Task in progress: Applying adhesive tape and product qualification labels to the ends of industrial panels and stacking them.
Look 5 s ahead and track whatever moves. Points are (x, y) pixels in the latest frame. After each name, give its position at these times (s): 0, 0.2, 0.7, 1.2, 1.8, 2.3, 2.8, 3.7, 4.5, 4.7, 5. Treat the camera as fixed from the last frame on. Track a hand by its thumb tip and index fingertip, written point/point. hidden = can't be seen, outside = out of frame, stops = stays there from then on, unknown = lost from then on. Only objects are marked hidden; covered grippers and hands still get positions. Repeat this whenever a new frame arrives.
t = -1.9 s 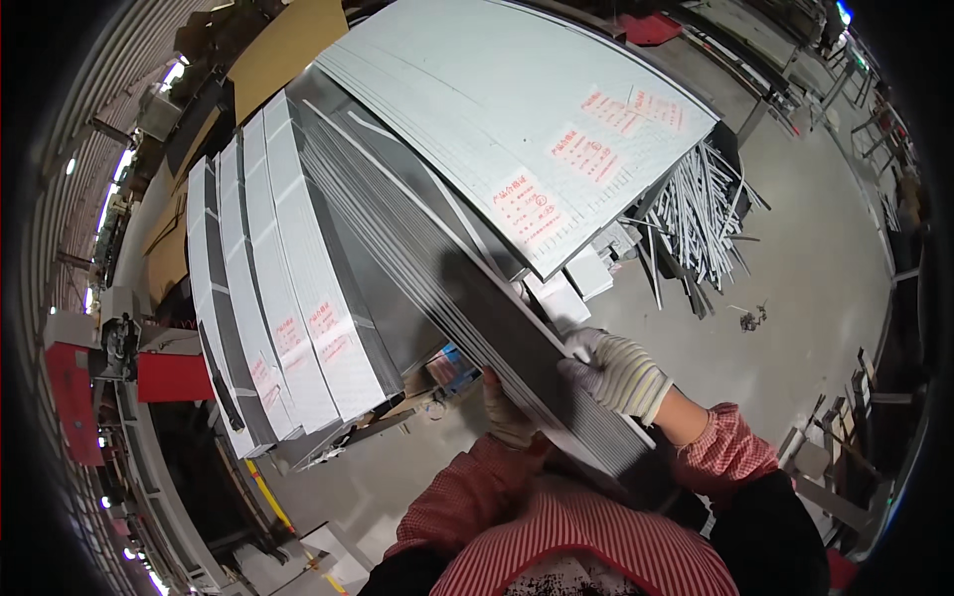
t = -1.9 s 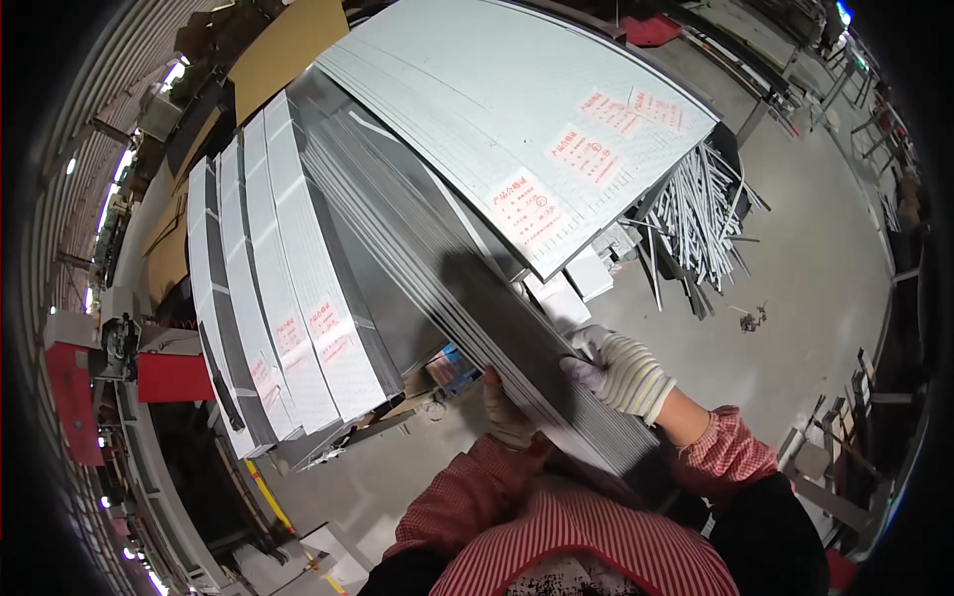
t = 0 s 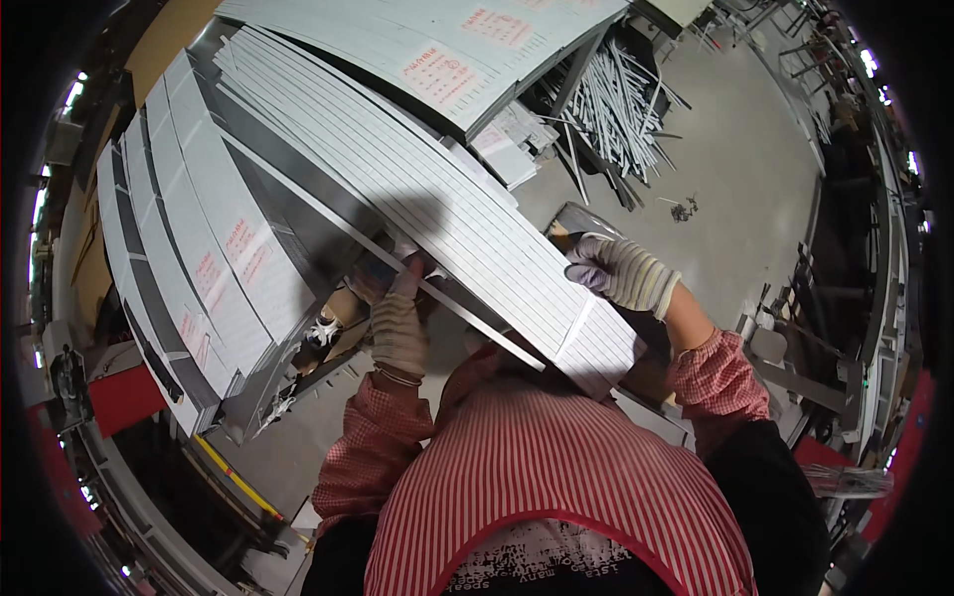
bundle of long white panel strips: (440, 216) (450, 220) (458, 217) (458, 217) (438, 201) (425, 188) (447, 203) (440, 206) (447, 206) stops
roll of white adhesive tape: (593, 244) (600, 253) (640, 251) (699, 355) (698, 395) stops
left hand: (429, 291)/(417, 265) (402, 263)/(399, 250) (257, 212)/(225, 203) (569, 368)/(563, 329) (547, 333)/(534, 318) (542, 328)/(522, 319) (536, 333)/(523, 324) (535, 330)/(523, 310) stops
right hand: (572, 276)/(576, 273) (585, 278)/(583, 271) (604, 288)/(616, 250) (677, 371)/(692, 334) (585, 357)/(582, 338) (581, 355)/(578, 335) (579, 352)/(565, 327) (600, 379)/(598, 369) (601, 399)/(580, 372) (595, 397)/(579, 368) (588, 387)/(589, 374)

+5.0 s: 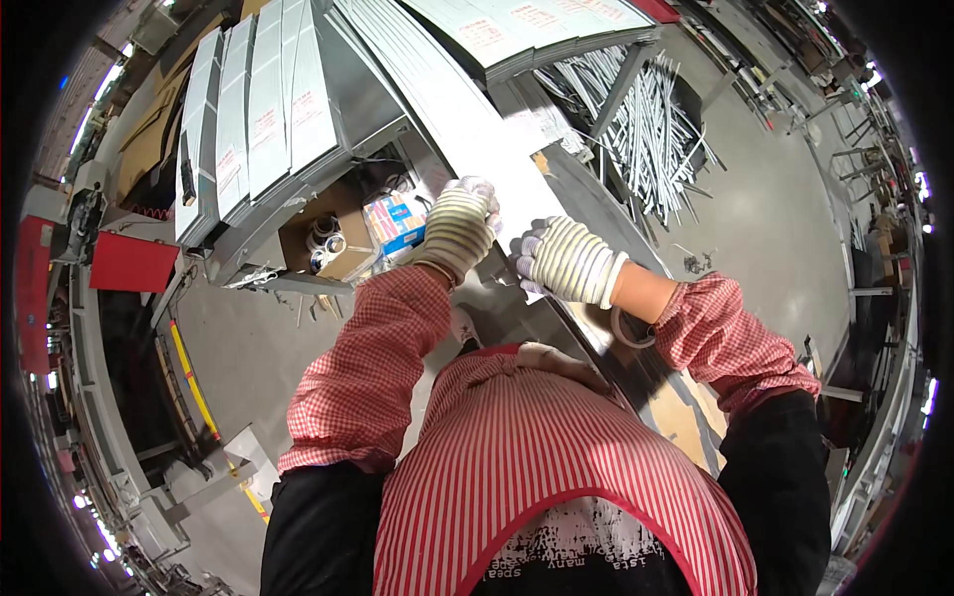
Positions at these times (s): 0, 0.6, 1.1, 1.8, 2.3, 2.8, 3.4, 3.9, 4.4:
bundle of long white panel strips: (459, 116) (461, 115) (466, 129) (472, 136) (472, 138) (467, 138) (466, 132) (452, 101) (424, 80)
roll of white adhesive tape: (634, 326) (634, 326) (634, 326) (634, 326) (634, 326) (634, 326) (634, 326) (639, 315) (657, 286)
left hand: (494, 223)/(490, 202) (493, 219)/(489, 205) (517, 257)/(511, 237) (527, 282)/(515, 270) (534, 289)/(522, 282) (538, 297)/(526, 292) (531, 295)/(532, 285) (501, 263)/(480, 236) (454, 122)/(448, 142)
right hand: (527, 283)/(531, 269) (535, 279)/(541, 272) (581, 260)/(576, 243) (558, 294)/(550, 255) (549, 292)/(544, 257) (546, 295)/(544, 279) (544, 292)/(553, 283) (642, 316)/(659, 287) (470, 121)/(505, 128)

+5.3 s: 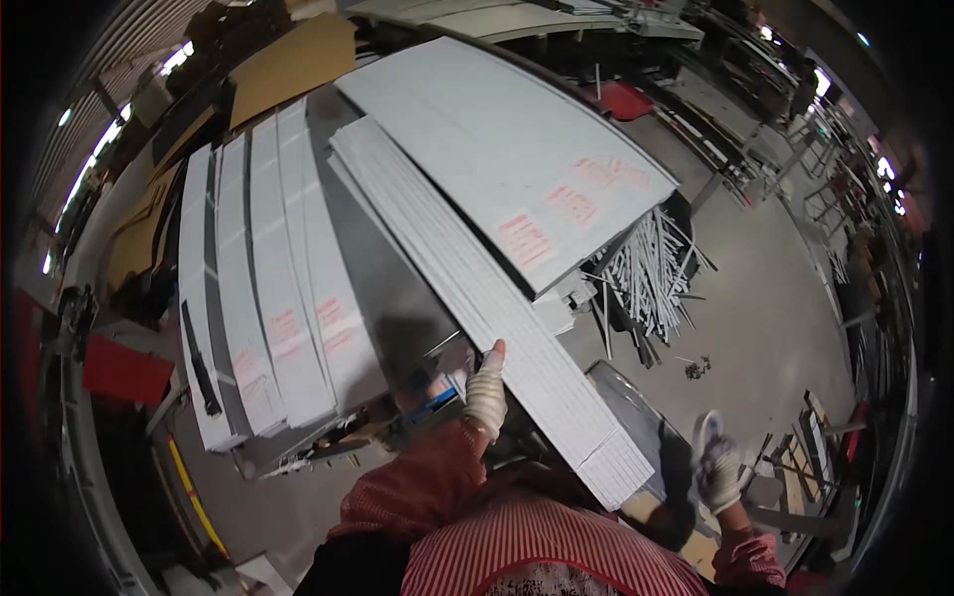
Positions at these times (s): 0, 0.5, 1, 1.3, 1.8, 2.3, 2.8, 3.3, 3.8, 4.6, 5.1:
bundle of long white panel strips: (484, 298) (474, 288) (487, 318) (496, 320) (490, 327) (484, 317) (505, 322) (527, 318) (519, 305) stops
roll of white adhesive tape: (707, 437) (565, 179) (565, 179) (565, 179) (565, 179) (565, 179) (565, 179) (565, 179) (581, 172) (577, 374) (503, 369)
left hand: (496, 349)/(490, 347) (485, 350)/(483, 346) (487, 358)/(494, 351) (499, 358)/(490, 353) (497, 349)/(479, 349) (534, 331)/(489, 341) (518, 339)/(482, 344) (517, 344)/(491, 341) (497, 350)/(473, 335) (534, 381)/(537, 381) (501, 368)/(515, 368)
right hand: (693, 464)/(700, 454) (565, 285)/(565, 276) (527, 371)/(532, 340) (543, 358)/(546, 348) (529, 344)/(546, 346) (556, 320)/(555, 338) (541, 339)/(558, 339) (552, 331)/(560, 327) (588, 198)/(584, 178) (605, 385)/(596, 373) (556, 339)/(542, 349)

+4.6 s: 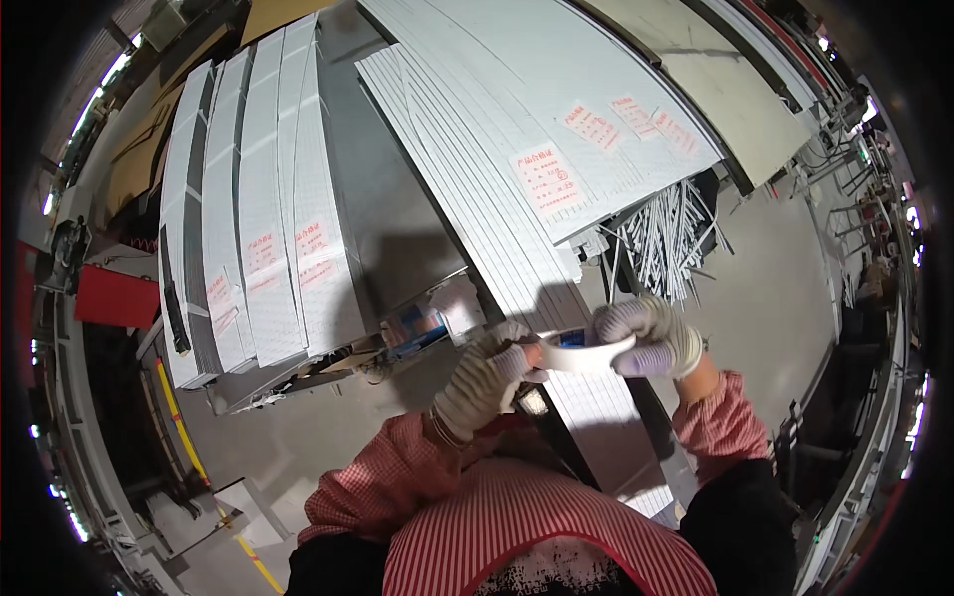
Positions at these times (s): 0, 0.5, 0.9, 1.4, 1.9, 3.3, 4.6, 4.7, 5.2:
bundle of long white panel strips: (529, 283) (529, 283) (530, 281) (525, 280) (545, 317) (549, 341) (561, 344) (559, 367) (571, 369)
roll of white adhesive tape: (584, 349) (497, 322) (453, 309) (580, 279) hidden hidden (499, 335) (486, 338) (532, 333)
left hand: (532, 349)/(535, 348) (494, 319)/(510, 318) (485, 342)/(478, 309) (559, 316)/(529, 266) (536, 333)/(495, 284) (505, 295)/(486, 282) (485, 305)/(500, 319) (475, 312)/(484, 321) (537, 288)/(518, 247)
right hand: (618, 373)/(608, 353) (561, 294)/(543, 301) (527, 347)/(559, 262) (573, 295)/(570, 279) (555, 324)/(568, 302) (538, 322)/(540, 293) (557, 269)/(532, 279) (507, 324)/(534, 252) (526, 282)/(518, 236)

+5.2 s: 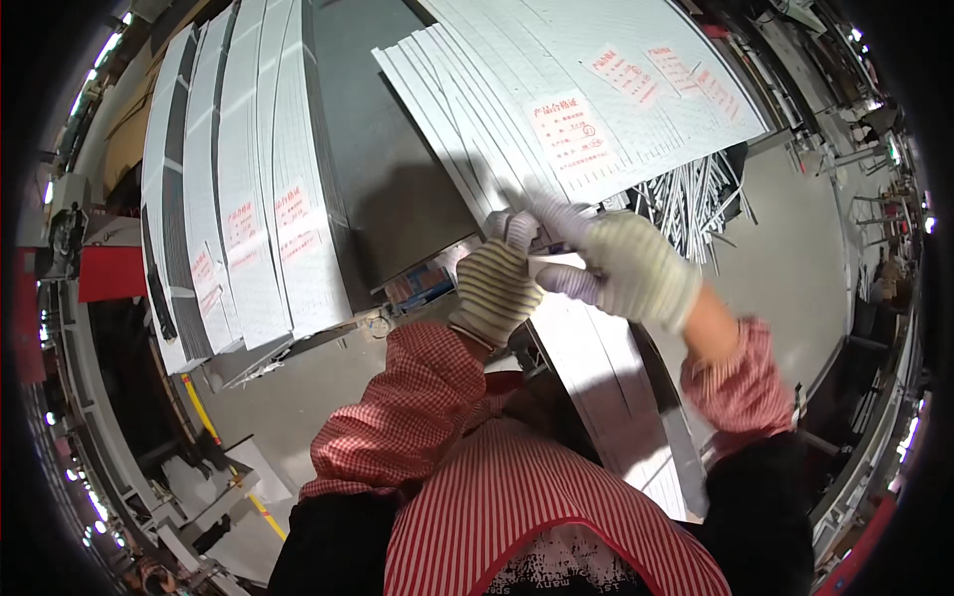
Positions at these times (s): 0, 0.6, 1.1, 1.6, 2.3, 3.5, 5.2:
bundle of long white panel strips: (589, 358) (591, 355) (595, 356) (594, 358) (592, 355) (602, 378) (591, 353)
roll of white adhesive tape: (548, 308) (634, 310) hidden hidden hidden hidden (505, 291)
left hand: (558, 263)/(538, 214) (571, 343)/(514, 273) (530, 258)/(479, 230) (510, 249)/(498, 225) (460, 171)/(406, 146) (528, 247)/(503, 228) (493, 257)/(524, 272)
right hand: (547, 269)/(541, 211) (600, 333)/(593, 303) (569, 278)/(572, 256) (557, 289)/(565, 262) (558, 286)/(565, 262) (570, 261)/(580, 253) (590, 229)/(551, 225)

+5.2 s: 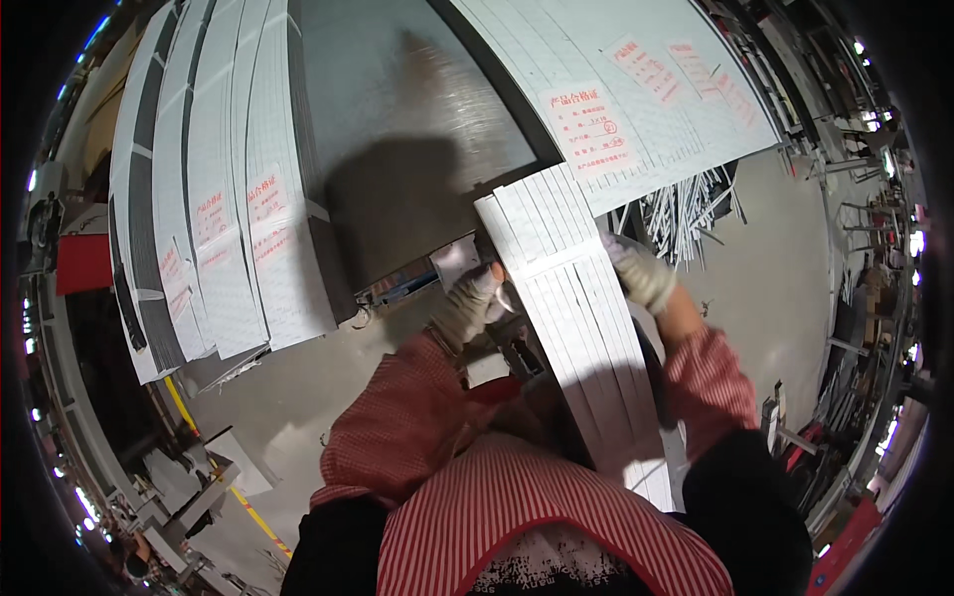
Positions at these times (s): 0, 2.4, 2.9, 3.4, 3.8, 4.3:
bundle of long white panel strips: (596, 365) (468, 498) (484, 460) (747, 450) (461, 308) (331, 52)
roll of white adhesive tape: (504, 295) (517, 467) (562, 477) (628, 486) (698, 489) outside
left hand: (492, 258)/(524, 273) (425, 506)/(448, 486) (443, 517)/(438, 484) outside/(665, 519) (478, 392)/(512, 351) (410, 181)/(387, 122)
right hand: (603, 234)/(555, 224) (478, 500)/(479, 475) (464, 522)/(470, 476) (818, 588)/(827, 582) (662, 510)/(676, 487) unknown

